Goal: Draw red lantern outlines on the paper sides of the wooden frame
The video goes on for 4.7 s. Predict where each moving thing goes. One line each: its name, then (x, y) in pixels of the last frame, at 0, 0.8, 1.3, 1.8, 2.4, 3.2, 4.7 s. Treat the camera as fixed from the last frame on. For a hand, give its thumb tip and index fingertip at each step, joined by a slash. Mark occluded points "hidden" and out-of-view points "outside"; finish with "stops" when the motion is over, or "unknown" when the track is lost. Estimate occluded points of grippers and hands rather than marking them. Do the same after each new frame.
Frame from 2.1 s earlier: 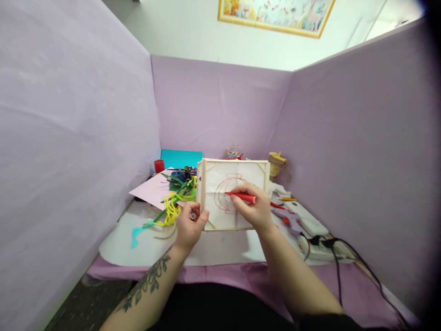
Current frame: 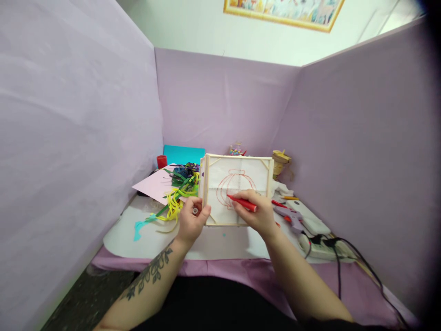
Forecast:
red marker: (244, 203) (246, 204) (247, 207) (248, 208) (320, 212) (282, 199) (258, 184)
right hand: (236, 203)/(233, 199) (237, 203)/(235, 201) (237, 205)/(237, 206) (238, 207)/(237, 210) (329, 213)/(325, 214) (274, 196)/(277, 194) (252, 184)/(249, 180)

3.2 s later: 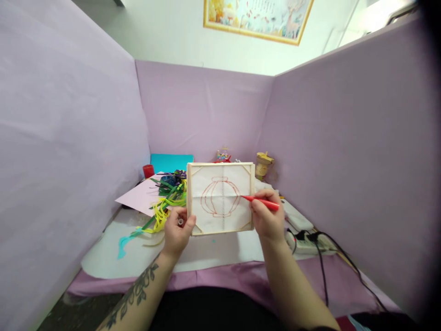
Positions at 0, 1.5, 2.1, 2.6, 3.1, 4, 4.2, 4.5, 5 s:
red marker: (262, 202) (239, 189) (242, 190) (242, 190) (244, 192) (246, 195) (247, 195) (248, 196) (248, 200)
right hand: (255, 199)/(258, 198) (234, 190)/(232, 186) (236, 189)/(234, 188) (236, 190)/(234, 188) (238, 191)/(235, 191) (240, 194)/(236, 194) (241, 194)/(238, 195) (243, 196)/(240, 197) (242, 199)/(240, 201)

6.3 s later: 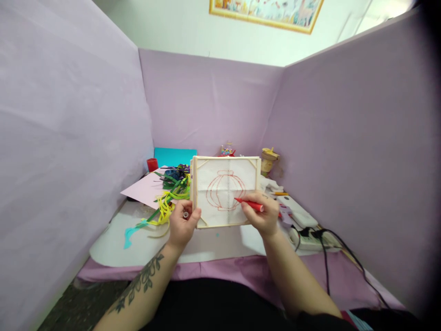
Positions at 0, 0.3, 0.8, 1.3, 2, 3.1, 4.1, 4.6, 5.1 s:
red marker: (250, 204) (250, 204) (252, 207) (250, 210) (249, 212) (251, 202) (252, 210) (247, 213) (256, 207)
right hand: (245, 202)/(242, 202) (244, 202)/(241, 202) (245, 204)/(243, 205) (243, 208)/(241, 205) (243, 211)/(239, 210) (246, 201)/(244, 197) (246, 208)/(243, 207) (242, 213)/(240, 210) (249, 206)/(247, 202)

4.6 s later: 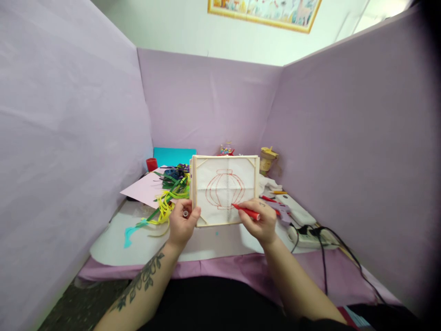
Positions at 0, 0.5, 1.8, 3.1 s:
red marker: (247, 211) (256, 205) (248, 208) (248, 209)
right hand: (242, 211)/(239, 209) (249, 204)/(247, 201) (242, 206)/(239, 204) (242, 207)/(239, 206)

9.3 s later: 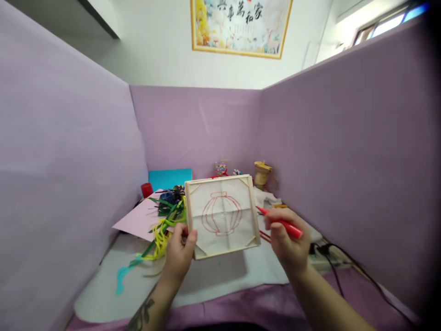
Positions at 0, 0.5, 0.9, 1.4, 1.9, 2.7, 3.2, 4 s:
red marker: hidden (254, 209) (243, 200) (238, 198) (240, 199) (239, 200) (245, 208) (247, 207)

